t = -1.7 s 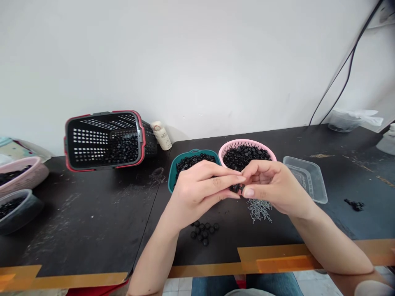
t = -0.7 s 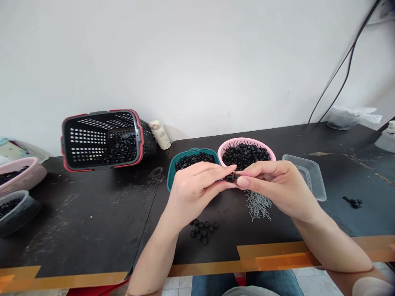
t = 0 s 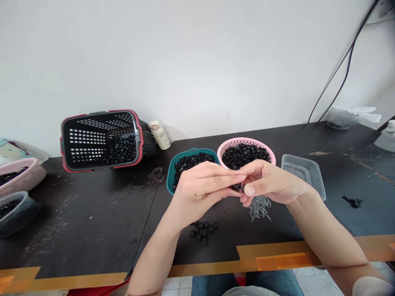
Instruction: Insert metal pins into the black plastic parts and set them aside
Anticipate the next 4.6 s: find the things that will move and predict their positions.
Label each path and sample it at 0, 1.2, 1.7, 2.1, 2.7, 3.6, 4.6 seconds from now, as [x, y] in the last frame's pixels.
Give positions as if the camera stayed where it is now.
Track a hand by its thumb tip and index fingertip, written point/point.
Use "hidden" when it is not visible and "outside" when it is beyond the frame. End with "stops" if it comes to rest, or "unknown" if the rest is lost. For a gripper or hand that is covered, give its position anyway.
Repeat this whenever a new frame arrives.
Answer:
black plastic wheel assembly: [238, 187] [234, 190] [226, 180] [228, 208] hidden hidden hidden
black plastic wheel with metal pin: hidden hidden hidden hidden hidden [216, 176] [230, 172]
left hand: [239, 193]/[255, 181] [236, 194]/[252, 183] [231, 188]/[242, 175] [201, 173]/[200, 173] [200, 180]/[196, 177] [219, 177]/[218, 173] [233, 178]/[230, 168]
right hand: [243, 196]/[237, 192] [236, 194]/[235, 192] [229, 181]/[225, 184] [229, 209]/[222, 206] [233, 208]/[228, 202] [252, 192]/[249, 195] [242, 174]/[251, 178]

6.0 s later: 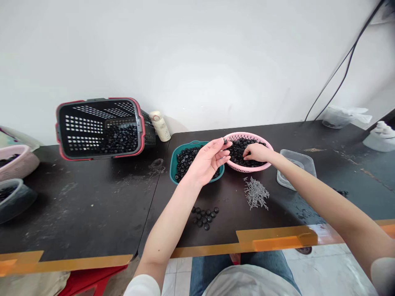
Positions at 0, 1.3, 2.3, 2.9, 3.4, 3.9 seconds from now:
black plastic wheel with metal pin: [226, 142] [195, 130] hidden hidden hidden hidden
left hand: [223, 139]/[226, 140] [188, 130]/[196, 127] [252, 283]/[250, 263] [256, 279]/[255, 273] outside outside
right hand: [244, 158]/[243, 160] [222, 210]/[219, 208] [251, 273]/[250, 276] [256, 289]/[259, 288] outside outside

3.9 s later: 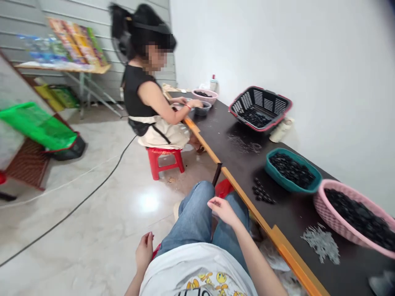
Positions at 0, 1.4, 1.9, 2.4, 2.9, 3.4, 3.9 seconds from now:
black plastic wheel with metal pin: hidden hidden hidden hidden [190, 169] [274, 211] [316, 210]
round black plastic part: hidden hidden hidden hidden [207, 167] [287, 214] [327, 215]

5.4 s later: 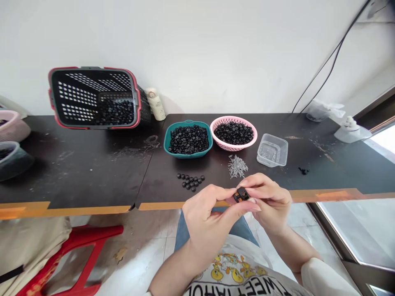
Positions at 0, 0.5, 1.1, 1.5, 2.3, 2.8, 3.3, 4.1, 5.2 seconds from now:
black plastic wheel with metal pin: [237, 197] [229, 161] [216, 157] [219, 159] [219, 162] [220, 162] [221, 162] [221, 159] [209, 182]
round black plastic part: [243, 193] [230, 159] [218, 157] [220, 159] [220, 162] [221, 162] [221, 162] [222, 159] [209, 182]
left hand: [254, 197]/[239, 196] [248, 157]/[221, 165] [230, 152]/[214, 150] [220, 154]/[222, 146] [220, 155]/[221, 145] [220, 155]/[221, 146] [220, 156]/[222, 148] [224, 159]/[225, 152] unknown
right hand: [243, 199]/[248, 192] [233, 157]/[233, 151] [220, 147]/[217, 146] [221, 152]/[222, 146] [220, 153]/[220, 151] [220, 155]/[220, 151] [221, 154]/[223, 152] [221, 156]/[226, 152] unknown

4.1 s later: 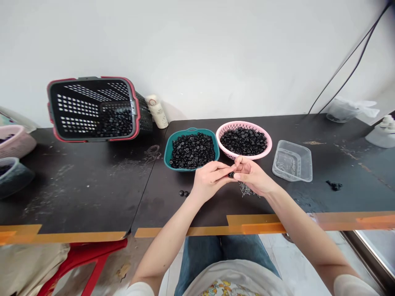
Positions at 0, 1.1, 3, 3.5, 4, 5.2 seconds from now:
black plastic wheel with metal pin: [231, 174] [217, 201] [217, 201] [217, 201] hidden hidden
round black plastic part: [232, 174] [217, 201] [217, 201] [217, 201] hidden hidden
bunch of assembled black wheels: [184, 193] [184, 193] [184, 193] [184, 193] [189, 208] [174, 276]

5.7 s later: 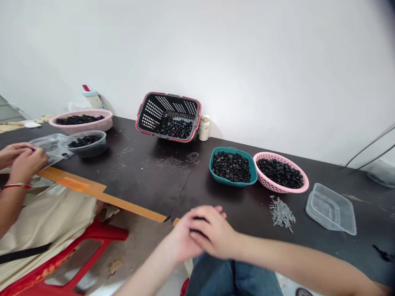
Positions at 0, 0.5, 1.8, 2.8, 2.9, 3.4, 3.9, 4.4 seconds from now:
left hand: [207, 216]/[219, 211] [159, 113]/[168, 111] [243, 172]/[243, 173] [266, 201]/[263, 199] [267, 200]/[264, 200] [271, 202]/[266, 198] [269, 196]/[264, 195] [269, 195]/[263, 197]
right hand: [193, 237]/[186, 229] [188, 114]/[185, 110] [283, 198]/[279, 198] [275, 204]/[273, 207] [276, 204]/[274, 206] [279, 194]/[273, 195] [271, 194]/[269, 195] [271, 196]/[269, 196]

